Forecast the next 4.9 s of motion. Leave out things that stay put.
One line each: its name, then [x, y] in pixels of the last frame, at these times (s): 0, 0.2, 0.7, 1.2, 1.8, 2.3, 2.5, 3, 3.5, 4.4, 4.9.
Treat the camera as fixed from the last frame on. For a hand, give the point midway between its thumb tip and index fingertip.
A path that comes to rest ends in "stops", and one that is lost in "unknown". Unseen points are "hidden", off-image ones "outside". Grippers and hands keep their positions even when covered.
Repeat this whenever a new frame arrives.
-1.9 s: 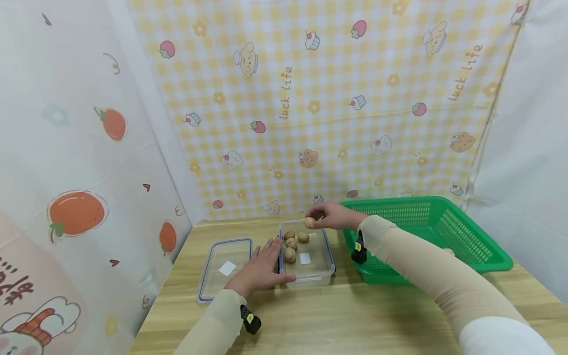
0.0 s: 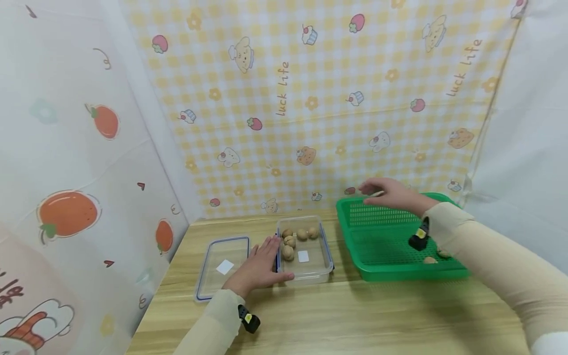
pale walnut: [443, 253] [443, 253] [443, 253] [443, 253] [440, 252] [423, 228] [408, 218] [366, 213] [334, 214] [314, 228] [299, 245]
right hand: [359, 197] [384, 200] [429, 221] [434, 236] [436, 253] [419, 229] [404, 220] [363, 216] [331, 216] [313, 221] [335, 203]

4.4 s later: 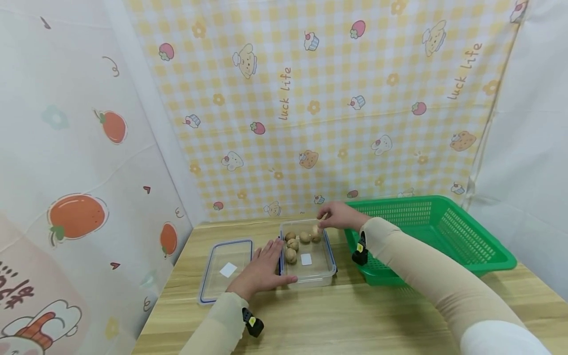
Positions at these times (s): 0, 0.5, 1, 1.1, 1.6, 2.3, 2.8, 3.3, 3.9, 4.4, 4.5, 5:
pale walnut: [317, 230] [302, 247] stops
brown walnut: [434, 264] [434, 264] [434, 264] [434, 264] [434, 264] [431, 260] [403, 231] [381, 223] [345, 218] [319, 221] [315, 222] [300, 233]
right hand: [315, 224] [337, 205] [387, 210] [400, 221] [420, 248] [425, 263] [398, 235] [376, 226] [339, 219] [314, 222] [309, 224] [294, 235]

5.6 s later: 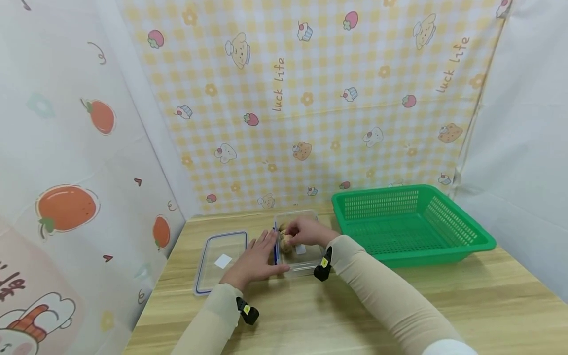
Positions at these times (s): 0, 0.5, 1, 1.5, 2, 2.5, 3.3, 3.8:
brown walnut: [288, 240] [288, 249] [288, 256] stops
clear plastic lid with blue rim: [222, 261] [222, 261] [222, 261] [222, 261] [222, 261] [222, 261] [258, 233] [294, 225]
right hand: [283, 243] [283, 252] [285, 257] [276, 239] [246, 248] [245, 255] [276, 218] [313, 209]

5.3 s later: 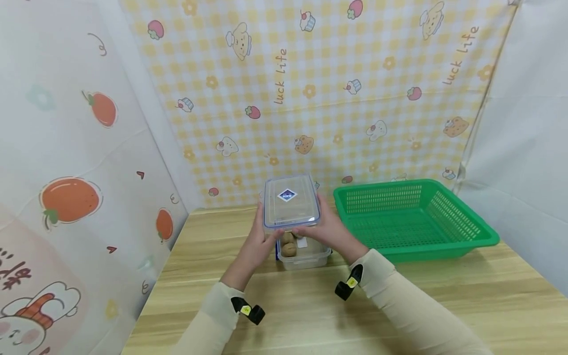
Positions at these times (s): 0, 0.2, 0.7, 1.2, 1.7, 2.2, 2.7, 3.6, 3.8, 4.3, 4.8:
clear plastic lid with blue rim: [290, 200] [291, 209] [296, 219] [301, 223] [302, 227] [301, 230] [299, 226] [296, 224] [296, 224] [295, 224] hidden
left hand: [269, 213] [269, 223] [275, 234] [281, 239] [282, 243] [283, 245] [279, 242] [263, 225] [265, 225] [269, 223] unknown
right hand: [298, 209] [299, 217] [306, 231] [313, 236] [313, 239] [312, 241] [306, 238] [316, 223] [315, 221] [315, 216] unknown

